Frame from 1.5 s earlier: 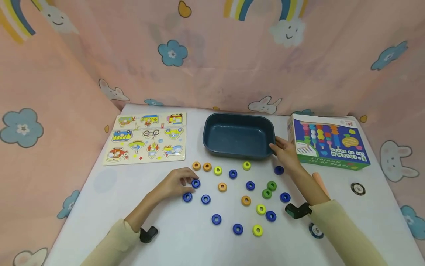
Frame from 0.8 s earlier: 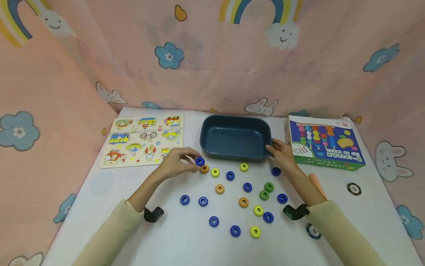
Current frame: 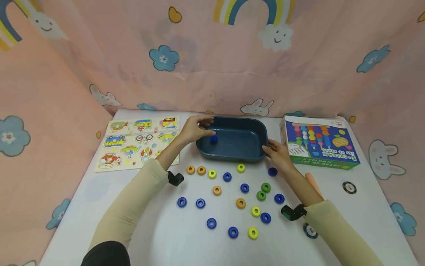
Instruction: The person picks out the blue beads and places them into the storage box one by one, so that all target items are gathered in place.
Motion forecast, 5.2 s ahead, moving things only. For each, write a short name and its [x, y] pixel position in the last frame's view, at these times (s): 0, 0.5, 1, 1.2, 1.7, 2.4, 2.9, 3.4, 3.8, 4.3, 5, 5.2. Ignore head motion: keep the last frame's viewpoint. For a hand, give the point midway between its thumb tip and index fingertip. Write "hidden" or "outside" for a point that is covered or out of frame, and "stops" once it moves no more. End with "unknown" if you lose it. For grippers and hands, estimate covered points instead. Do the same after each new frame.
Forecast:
blue ring bead: [214, 139] [206, 143] stops
blue ring bead: [182, 202] [182, 202] [182, 202] [182, 202] [181, 203] [202, 151] [218, 131] [218, 152] stops
blue ring bead: [200, 203] [200, 203] [200, 203] [200, 203] [200, 203] [200, 203] [200, 203] [200, 203] [200, 203] [200, 204] [213, 149] [220, 134]
left hand: [215, 126] [205, 139] [189, 184] [185, 198] [183, 205] [203, 152] [219, 130] [214, 132] [206, 168] [204, 207] [215, 150] [222, 136]

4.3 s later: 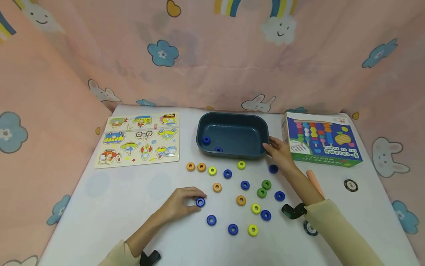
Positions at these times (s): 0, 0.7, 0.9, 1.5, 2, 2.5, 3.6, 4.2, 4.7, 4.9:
blue ring bead: [201, 202] [213, 146] [221, 131] [229, 137] [227, 129] stops
blue ring bead: [227, 174] [227, 174] [227, 174] [227, 174] [227, 174] [228, 174] [235, 132] [233, 136] [223, 141] [223, 141]
left hand: [204, 204] [216, 147] [223, 133] [231, 128] [239, 149] [231, 175] [236, 134] [236, 126] [230, 133] [228, 150]

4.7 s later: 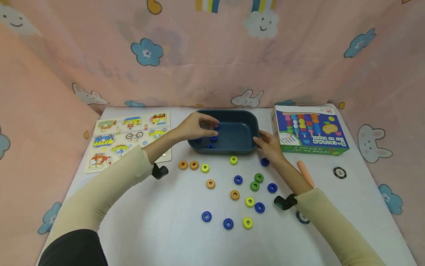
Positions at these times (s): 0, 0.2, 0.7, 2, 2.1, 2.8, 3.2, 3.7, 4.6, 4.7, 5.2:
blue ring bead: [207, 216] [207, 216] [207, 216] [213, 166] [214, 156] [223, 125] [222, 132] [224, 126] stops
blue ring bead: [265, 162] [265, 162] [265, 162] [265, 162] [265, 162] [265, 162] [265, 162] [265, 162] [264, 163] [264, 164] [265, 152]
left hand: [219, 130] [218, 146] [214, 202] [215, 169] [216, 159] [225, 128] [223, 126] [194, 117] [193, 121] stops

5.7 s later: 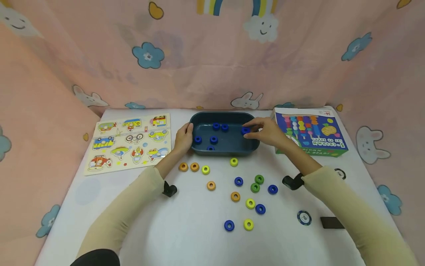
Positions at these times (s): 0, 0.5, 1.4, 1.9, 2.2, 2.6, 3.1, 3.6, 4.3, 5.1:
blue ring bead: [246, 131] [233, 127] [228, 133] stops
blue ring bead: [238, 182] [238, 182] [238, 182] [238, 182] [238, 183] [238, 181] [236, 151] [225, 127] [218, 150] [218, 150]
right hand: [245, 131] [232, 127] [250, 139] [242, 172] [239, 184] [237, 182] [236, 153] [225, 128] [230, 129] [267, 165]

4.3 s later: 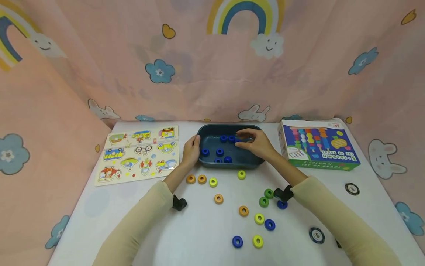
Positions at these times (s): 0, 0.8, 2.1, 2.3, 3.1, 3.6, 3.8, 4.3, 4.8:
blue ring bead: [282, 204] [282, 204] [281, 194] [276, 179] [246, 141] [235, 149] [231, 155] stops
right hand: [238, 139] [276, 176] [282, 195] [277, 179] [246, 142] [241, 139] [245, 140] [259, 160] [272, 202]

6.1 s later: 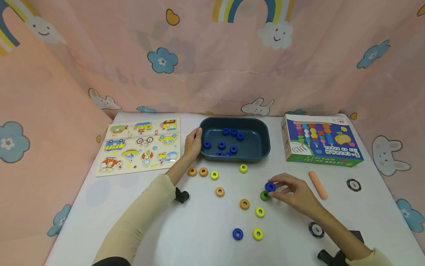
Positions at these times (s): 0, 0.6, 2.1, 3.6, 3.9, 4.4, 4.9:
blue ring bead: [270, 187] [254, 141] [257, 142] [257, 142] [257, 142] [257, 142] hidden
blue ring bead: [238, 234] [238, 234] [238, 234] [237, 233] [237, 220] [244, 156] [245, 132]
right hand: [271, 187] [253, 141] [265, 160] [237, 235] [237, 221] [245, 158] [246, 133]

